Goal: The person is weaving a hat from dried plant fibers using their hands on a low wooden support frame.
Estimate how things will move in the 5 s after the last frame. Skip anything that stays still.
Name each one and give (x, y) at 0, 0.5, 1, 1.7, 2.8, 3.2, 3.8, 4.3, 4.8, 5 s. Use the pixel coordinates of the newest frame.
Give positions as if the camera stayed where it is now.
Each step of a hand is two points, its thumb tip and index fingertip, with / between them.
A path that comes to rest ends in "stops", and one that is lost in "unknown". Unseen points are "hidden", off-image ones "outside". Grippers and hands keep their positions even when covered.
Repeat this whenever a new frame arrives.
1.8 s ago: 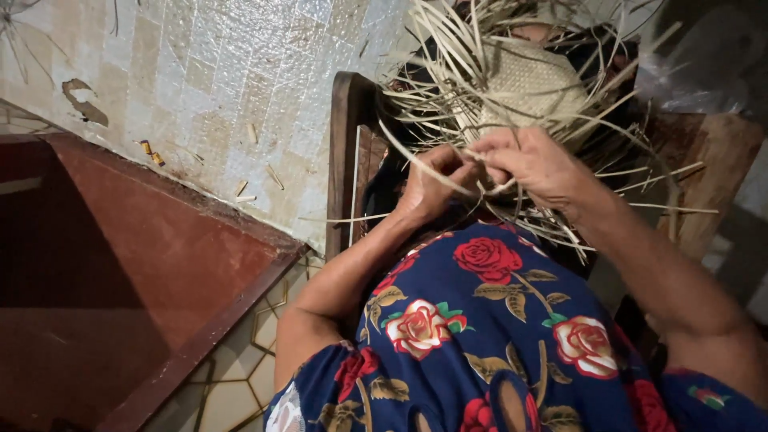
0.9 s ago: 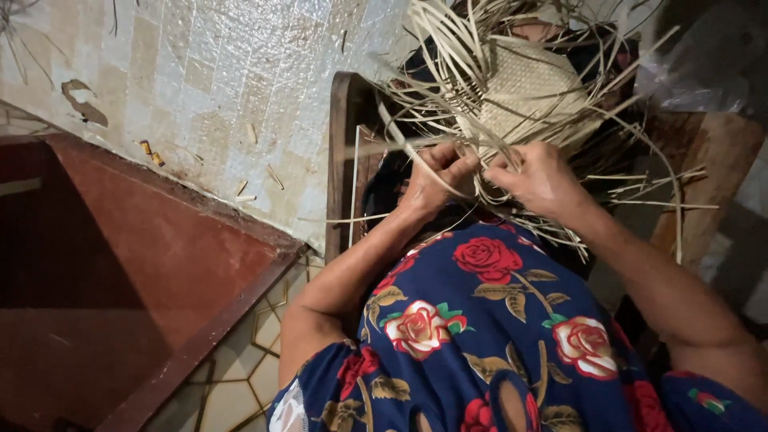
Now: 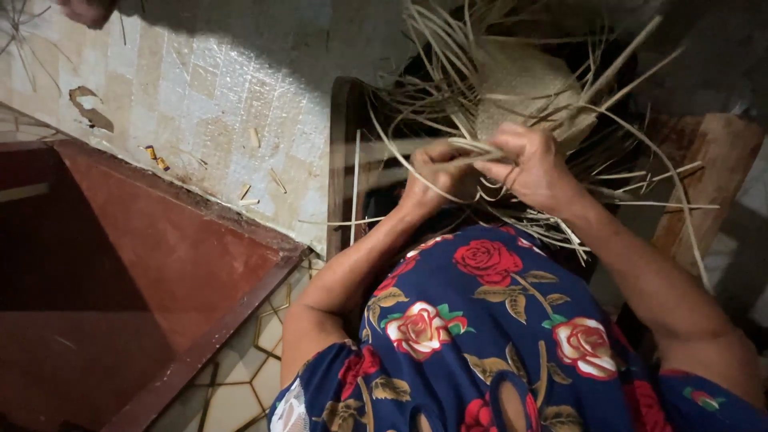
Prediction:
partly woven straw hat: (526, 98) (522, 103) (534, 103) (527, 104) (565, 66) (544, 74) (534, 69) (522, 66) (535, 64) (537, 73)
left hand: (475, 159)/(475, 159) (480, 162)/(475, 154) (480, 150)/(478, 145) (481, 153)/(477, 149) (533, 142)/(523, 140) (490, 143)/(475, 144) (487, 155)/(475, 149) (476, 142)/(467, 130) (481, 146)/(467, 143) (474, 150)/(472, 144)
right hand: (475, 169)/(479, 157) (532, 149)/(534, 144) (472, 208)/(490, 176) (699, 129)/(725, 127) (515, 190)/(517, 199) (475, 190)/(485, 192) (419, 64)/(421, 63) (484, 24)/outside (477, 142)/(473, 126) (479, 145)/(481, 135)

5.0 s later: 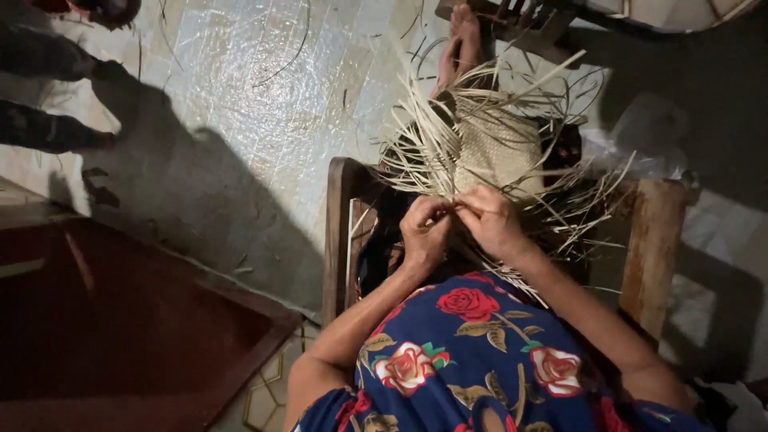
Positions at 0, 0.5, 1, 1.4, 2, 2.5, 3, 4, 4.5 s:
partly woven straw hat: (496, 149) (497, 156) (489, 154) (490, 157) (489, 156) (486, 158) (486, 161) (490, 156) (494, 158)
left hand: (452, 210)/(450, 205) (446, 192)/(435, 210) (453, 245)/(451, 245) (439, 215)/(434, 215) (437, 220)/(435, 222) (439, 220)/(440, 224) (436, 223)/(442, 223) (443, 219)/(443, 218) (446, 217)/(446, 216)
right hand: (456, 206)/(456, 198) (412, 337)/(397, 328) (452, 223)/(466, 233) (452, 227)/(464, 237) (433, 212)/(433, 209) (450, 241)/(451, 239) (448, 245)/(451, 245) (502, 171)/(504, 186) (455, 241)/(453, 241)

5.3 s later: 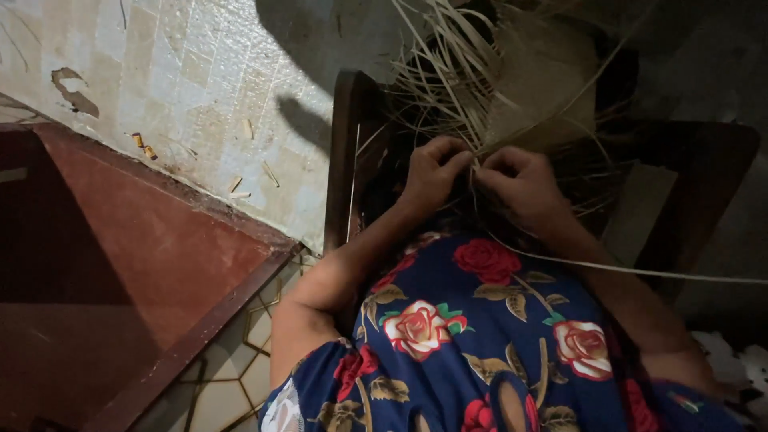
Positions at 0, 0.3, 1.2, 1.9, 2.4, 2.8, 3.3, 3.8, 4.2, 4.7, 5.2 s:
left hand: (470, 151)/(471, 148) (473, 153)/(475, 151) (469, 160)/(467, 154) (473, 151)/(473, 152) (477, 151)/(472, 151) (477, 160)/(472, 159) (479, 151)/(476, 153) (479, 149)/(472, 150) (481, 156)/(474, 157) (476, 146)/(470, 150) (488, 149)/(478, 144)
right hand: (478, 173)/(480, 170) (475, 170)/(479, 172) (482, 150)/(479, 143) (481, 177)/(490, 173) (492, 171)/(485, 168) (488, 147)/(486, 132) (484, 177)/(490, 175) (498, 174)/(494, 171) (492, 143)/(491, 130) (500, 223)/(506, 222) (481, 174)/(488, 184)

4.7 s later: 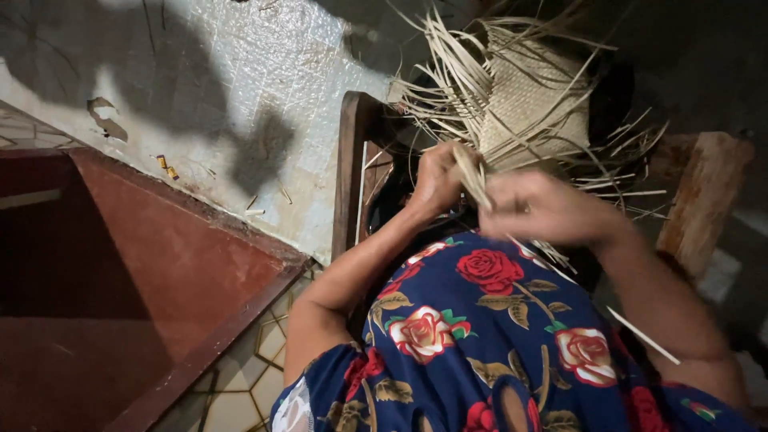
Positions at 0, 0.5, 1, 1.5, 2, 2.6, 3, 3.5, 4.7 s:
left hand: (475, 157)/(469, 160) (486, 158)/(476, 154) (464, 141)/(461, 156) (486, 147)/(479, 138) (477, 146)/(471, 142) (466, 134)/(460, 154) (459, 167)/(458, 179) (462, 160)/(457, 157) (466, 164)/(470, 157)
right hand: (495, 227)/(501, 226) (481, 183)/(488, 192) (483, 188)/(490, 205) (485, 164)/(485, 160) (479, 151)/(469, 138) (408, 224)/(403, 222) (478, 169)/(492, 175) (476, 174)/(484, 178) (469, 179)/(467, 174)

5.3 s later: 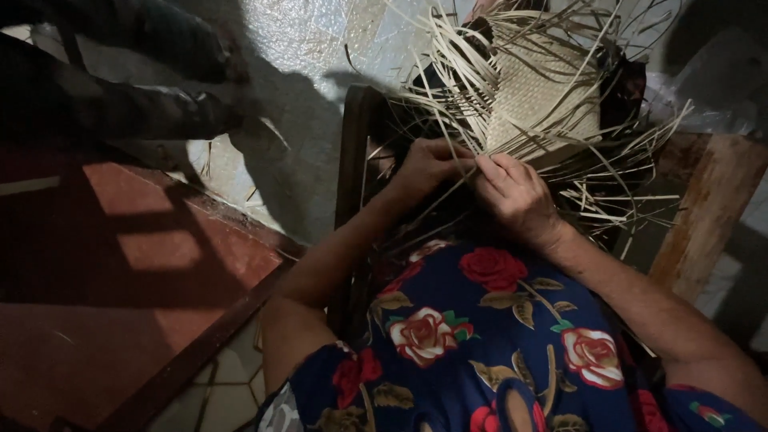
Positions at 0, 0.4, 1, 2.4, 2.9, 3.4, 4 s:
right hand: (477, 180)/(482, 181) (477, 160)/(475, 151) (478, 196)/(471, 184) (467, 181)/(468, 175) (494, 179)/(492, 169) (489, 177)/(488, 173) (482, 150)/(479, 149)

